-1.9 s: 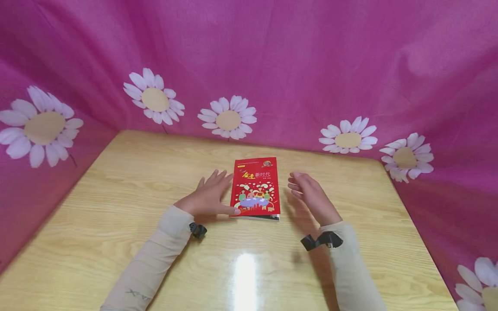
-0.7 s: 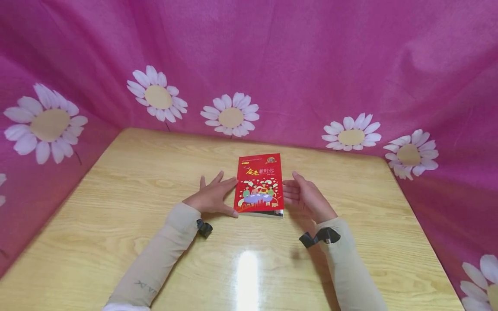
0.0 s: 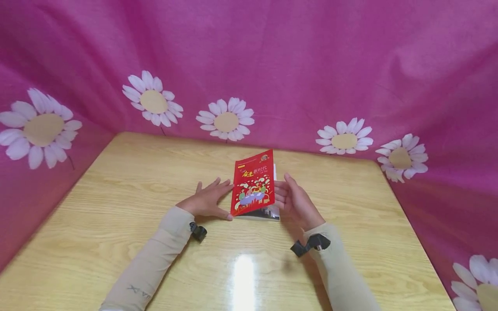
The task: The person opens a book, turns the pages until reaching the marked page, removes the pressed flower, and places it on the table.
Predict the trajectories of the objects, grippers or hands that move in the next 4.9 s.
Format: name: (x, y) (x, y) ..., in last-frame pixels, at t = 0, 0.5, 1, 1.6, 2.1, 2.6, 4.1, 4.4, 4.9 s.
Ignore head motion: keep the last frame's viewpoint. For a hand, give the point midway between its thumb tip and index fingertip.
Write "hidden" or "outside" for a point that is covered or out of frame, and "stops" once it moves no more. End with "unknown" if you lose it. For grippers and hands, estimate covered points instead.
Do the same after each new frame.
red-covered paperback book: (255, 186) (252, 187) (241, 187) (234, 189) (235, 189) (236, 189) (249, 192) stops
left hand: (238, 199) (235, 198) (212, 193) (193, 173) (213, 190) (216, 196) (228, 198) stops
right hand: (279, 177) (261, 177) (236, 183) (219, 200) (217, 206) (237, 191) (274, 192) (272, 188) (277, 179)

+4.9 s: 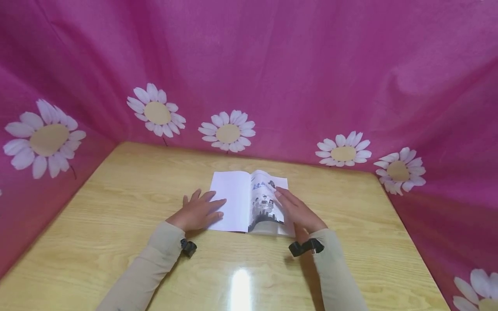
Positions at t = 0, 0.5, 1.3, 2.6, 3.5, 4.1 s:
left hand: (228, 204) (227, 204) (224, 203) (217, 188) (229, 215) (230, 217)
right hand: (278, 189) (272, 191) (250, 205) (239, 216) (251, 207) (277, 202)

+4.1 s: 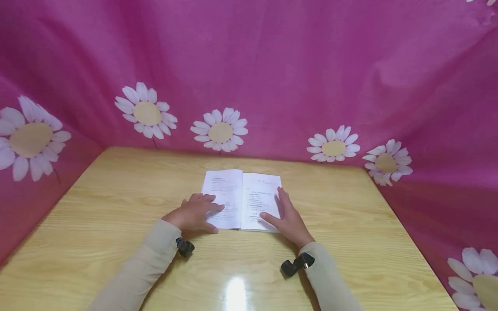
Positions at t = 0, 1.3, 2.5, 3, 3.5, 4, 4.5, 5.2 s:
left hand: (226, 216) (225, 217) (225, 217) (223, 211) (221, 211) (219, 211) (215, 204) (202, 192)
right hand: (274, 198) (278, 191) (274, 200) (279, 188) (280, 190) (271, 194) (254, 206) (243, 214)

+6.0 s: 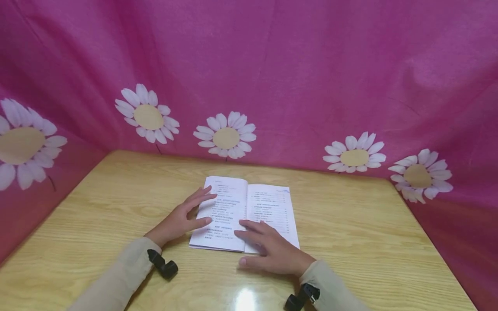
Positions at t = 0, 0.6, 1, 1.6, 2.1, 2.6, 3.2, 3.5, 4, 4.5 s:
left hand: (219, 206) (224, 217) stops
right hand: (241, 242) (257, 221) (280, 207) unknown

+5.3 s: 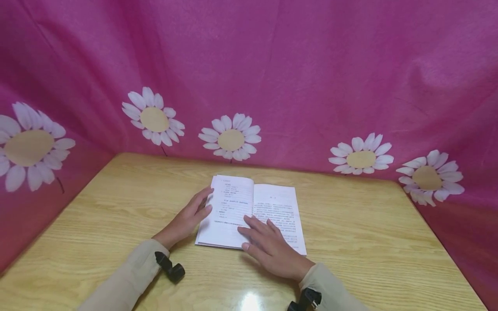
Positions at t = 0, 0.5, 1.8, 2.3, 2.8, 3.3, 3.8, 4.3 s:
left hand: (218, 195) (230, 220) (230, 225) (230, 225) unknown
right hand: (244, 233) (244, 234) (287, 209) (284, 213) (286, 211) (298, 197) (296, 199) (280, 209)

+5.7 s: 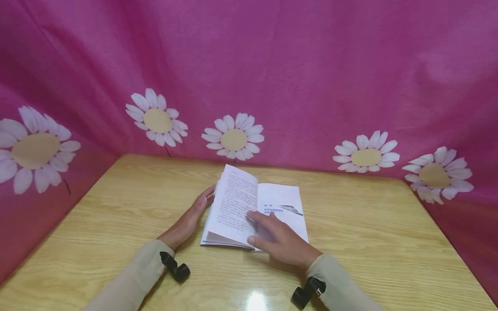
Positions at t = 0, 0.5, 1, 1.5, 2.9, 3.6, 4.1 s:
left hand: (215, 190) (218, 195) (231, 211) (234, 220) stops
right hand: (251, 223) (244, 234) (243, 234) (243, 233) (285, 211) (287, 207) (298, 196)

